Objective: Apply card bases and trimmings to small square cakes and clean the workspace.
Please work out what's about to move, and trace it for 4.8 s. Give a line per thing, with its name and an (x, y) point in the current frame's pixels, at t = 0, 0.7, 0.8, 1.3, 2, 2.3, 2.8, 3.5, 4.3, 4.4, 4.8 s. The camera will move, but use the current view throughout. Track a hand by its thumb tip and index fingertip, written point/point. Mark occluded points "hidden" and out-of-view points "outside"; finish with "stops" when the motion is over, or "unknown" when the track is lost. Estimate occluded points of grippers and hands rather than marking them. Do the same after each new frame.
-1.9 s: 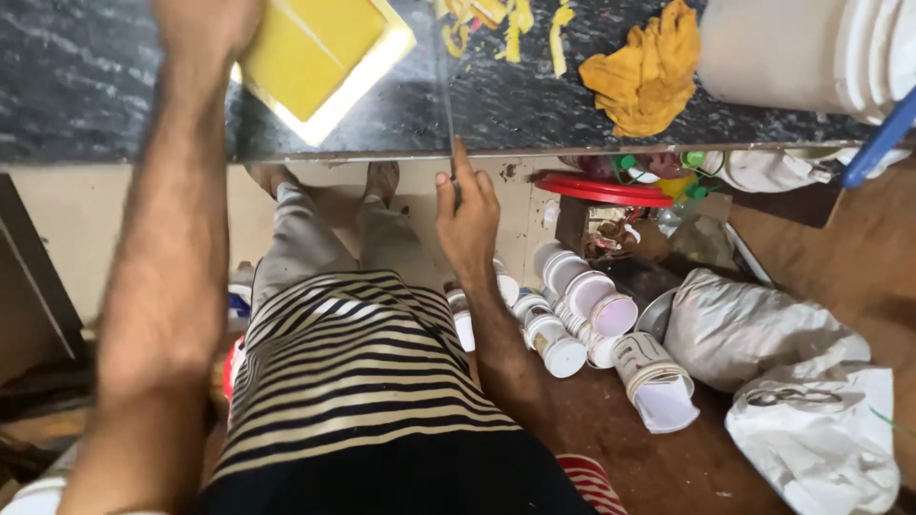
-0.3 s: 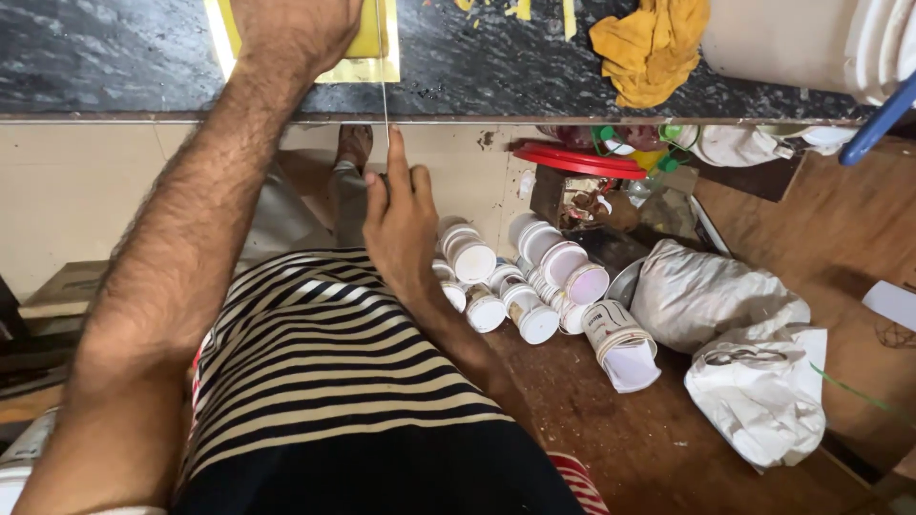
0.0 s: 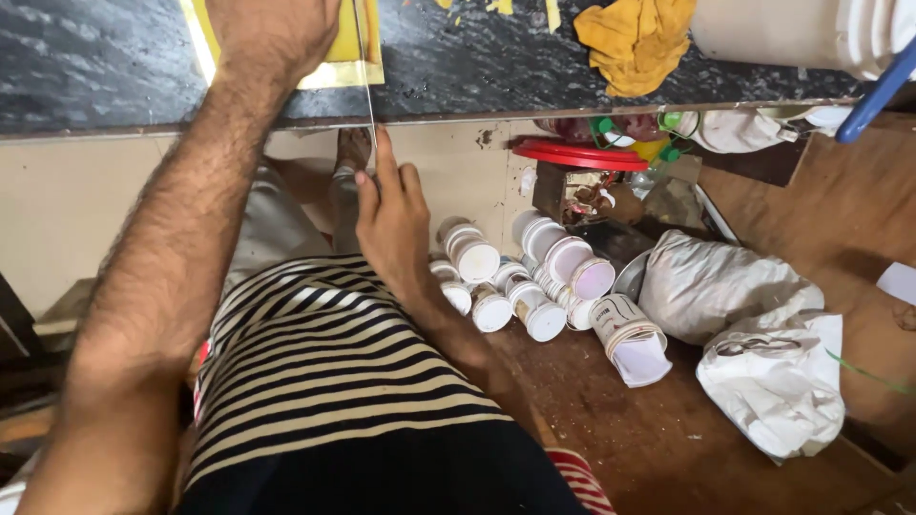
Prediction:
yellow square cake with white stripe on gold board: (341, 34) (341, 34) (341, 34) outside outside (163, 1) outside outside outside outside (229, 9)
long knife with wooden handle: (366, 83) (361, 66) (373, 61) outside stops
right hand: (363, 168)/(383, 120) (363, 163)/(381, 115) (378, 162)/(394, 114) (326, 30)/outside (257, 40)/outside (321, 82)/(356, 61) outside outside (238, 6)/outside (236, 49)/outside (338, 76)/(361, 63)

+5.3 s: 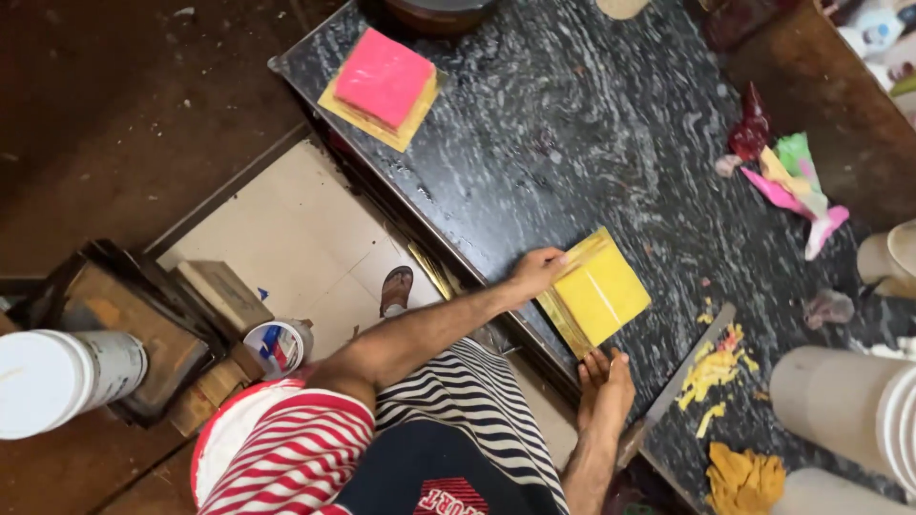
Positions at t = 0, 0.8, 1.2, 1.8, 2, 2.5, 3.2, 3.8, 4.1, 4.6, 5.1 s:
yellow square cake with white stripe on gold board: (595, 292) (480, 132) (480, 92) (487, 138) stops
long knife with wooden handle: (676, 383) (676, 383) (657, 400) (648, 366) (638, 338) (559, 339) (613, 285) (483, 257) (513, 240) (606, 285) (705, 400)
orange cloth: (744, 479) (744, 479) (744, 479) (744, 479) (744, 479) (744, 479) (744, 479) (744, 479) (744, 479) (757, 498) outside
left hand: (563, 258)/(566, 260) (434, 135)/(445, 134) (426, 118)/(434, 117) (587, 398)/(566, 394) (602, 436)/(575, 416) (500, 411)/(488, 395) (536, 374)/(521, 364) (432, 367)/(423, 362) (466, 367)/(452, 372) (560, 438)/(547, 432) outside
right hand: (625, 357)/(610, 347) (522, 348)/(533, 336) (584, 418)/(601, 415) (635, 410)/(620, 401) (624, 389)/(610, 381) (692, 323)/(680, 319) (585, 312)/(573, 307) (579, 334)/(594, 318) (587, 394)/(594, 385) outside/(779, 512) outside

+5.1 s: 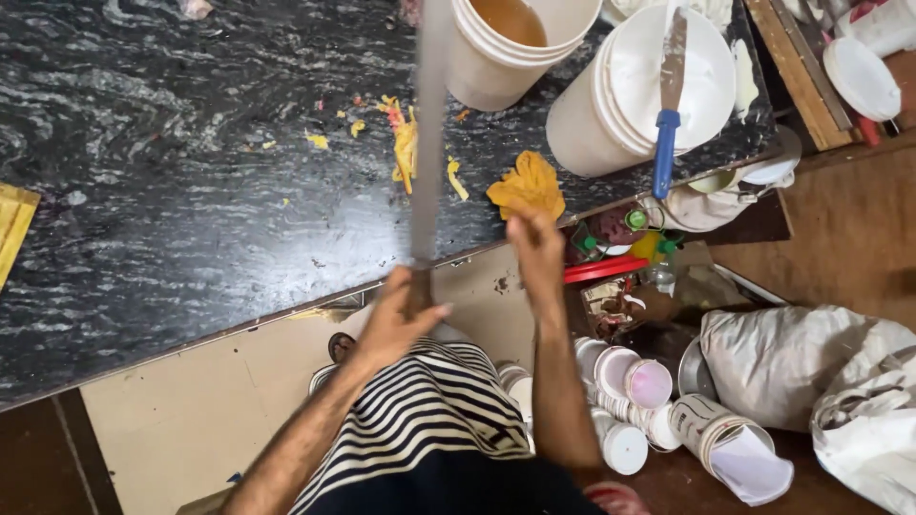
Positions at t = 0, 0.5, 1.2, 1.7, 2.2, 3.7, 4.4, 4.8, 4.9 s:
long knife with wooden handle: (426, 164) (572, 264) (524, 311) (500, 251) (479, 198) (393, 207) (435, 177) (371, 200) (355, 234)
orange cloth: (527, 189) (510, 185) (467, 159) (528, 159) (574, 184) stops
pile of yellow cake trimmings: (405, 143) (405, 143) (405, 143) (405, 143) (405, 143) (362, 188) (350, 186) (360, 199) (359, 237)
dark baking tray with cake scraps: hidden hidden hidden hidden hidden hidden (100, 369) (243, 371) (277, 362)
left hand: (446, 314)/(428, 304) (539, 244)/(543, 196) (446, 131)/(473, 134) (544, 161)/(510, 135) (441, 279)/(437, 250) (81, 315)/(94, 318) (112, 363)/(128, 363) (264, 410)/(262, 413) (288, 400)/(284, 401)
right hand: (515, 224)/(519, 213) (573, 354)/(583, 328) (528, 371)/(524, 364) (474, 265)/(482, 248) (487, 250)/(494, 236) (396, 262)/(406, 250) (439, 219)/(442, 208) (416, 209)/(401, 200) (420, 233)/(404, 224)

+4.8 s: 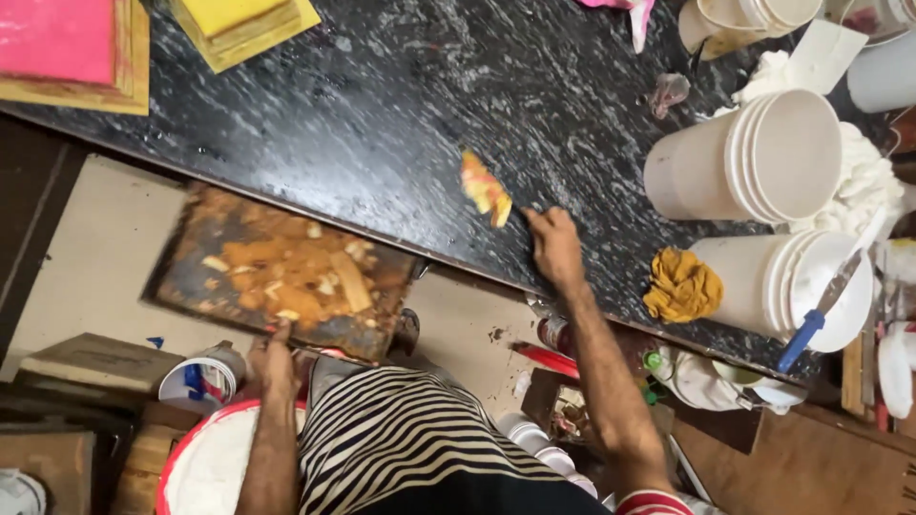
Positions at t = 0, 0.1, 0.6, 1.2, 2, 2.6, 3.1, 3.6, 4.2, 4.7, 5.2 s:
long knife with wooden handle: (510, 197) (480, 217) (469, 239) (460, 238) (450, 237) (563, 108) (554, 84) outside (419, 163) (459, 172) (394, 310)
pile of yellow cake trimmings: (485, 189) (465, 219) (450, 212) (345, 270) (276, 278) (285, 285) (288, 284) (289, 304) (307, 283) (307, 276) (300, 271)
dark baking tray with cake scraps: (283, 272) (318, 282) (378, 275) (318, 279) (253, 291) (261, 285) (256, 280) (258, 298) (286, 282) stops
left hand: (282, 318)/(277, 319) (309, 321)/(302, 320) (365, 309)/(360, 301) (322, 321)/(320, 314) (268, 342)/(265, 337) (269, 341)/(261, 332) (271, 336)/(262, 328) (268, 350)/(262, 347) (291, 334)/(284, 329) stops
right hand: (543, 227)/(535, 213) (536, 249)/(527, 234) (508, 288)/(505, 259) (547, 381)/(521, 352) (487, 292)/(484, 281) (556, 158)/(561, 151) (543, 123)/(541, 124) outside (448, 212)/(449, 191) (477, 221)/(478, 217) (462, 338)/(427, 318)

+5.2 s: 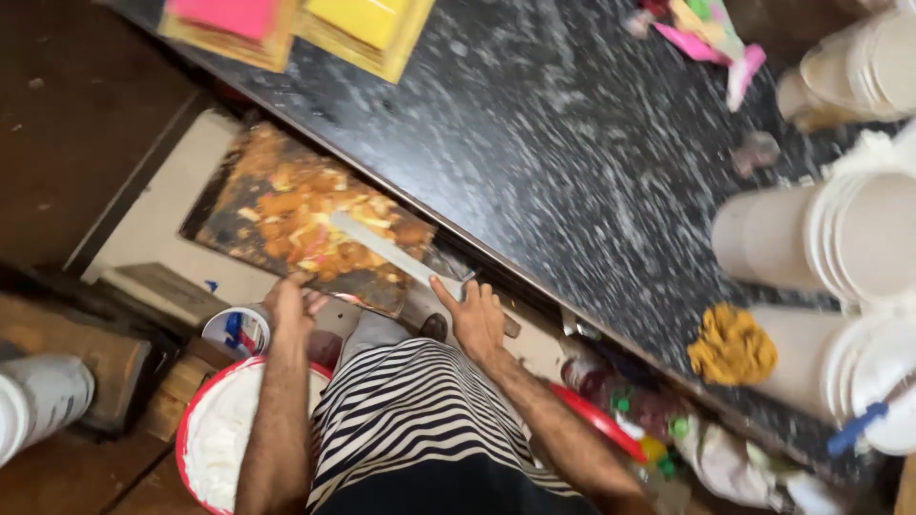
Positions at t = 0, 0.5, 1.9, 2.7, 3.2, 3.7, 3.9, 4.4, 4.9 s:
long knife with wooden handle: (405, 263) (648, 320) (578, 295) (608, 222) stops
orange cloth: (731, 345) (731, 345) (731, 345) (836, 357) (837, 452) (806, 437) (771, 411) (697, 367) (701, 403)
left hand: (305, 273)/(304, 269) (299, 273)/(300, 267) (322, 186)/(326, 185) (481, 294)/(477, 276) (681, 367)/(688, 330) (733, 458)/(758, 378) (730, 475)/(761, 402) (672, 363)/(667, 325) (688, 362)/(669, 311)
right hand: (466, 307)/(436, 277) (617, 359)/(636, 341) (555, 359)/(572, 334) (765, 345)/(779, 341) (728, 370)/(729, 348) (695, 427)/(671, 377) (675, 395)/(661, 359) (635, 348)/(648, 324) (705, 369)/(687, 352)

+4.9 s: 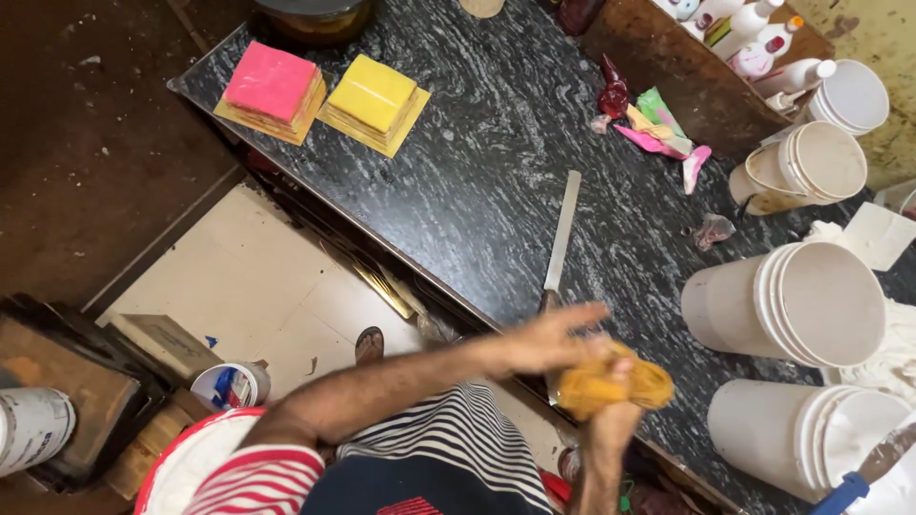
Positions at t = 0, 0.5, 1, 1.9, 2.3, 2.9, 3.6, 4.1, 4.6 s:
orange cloth: (610, 383) (589, 357) (601, 374) (561, 299) (487, 297) (541, 297) stops
round dark turntable with yellow square cake: (312, 9) (312, 9) (312, 9) (312, 9) (312, 9) (286, 3) (892, 382) outside (780, 429)
left hand: (595, 341)/(594, 309) (590, 306)/(583, 297) (600, 452)/(612, 348) (535, 302)/(567, 307) (296, 198)/(317, 197) (317, 119)/(314, 105) (581, 326)/(571, 286) (607, 399)/(600, 365) (520, 343)/(514, 289)
right hand: (629, 368)/(618, 356) (579, 368)/(598, 334) (612, 397)/(583, 354) (547, 315)/(569, 290) (464, 312)/(494, 271) (422, 142)/(425, 118) (678, 448)/(702, 429) (672, 487)/(685, 464) (604, 406)/(657, 392)

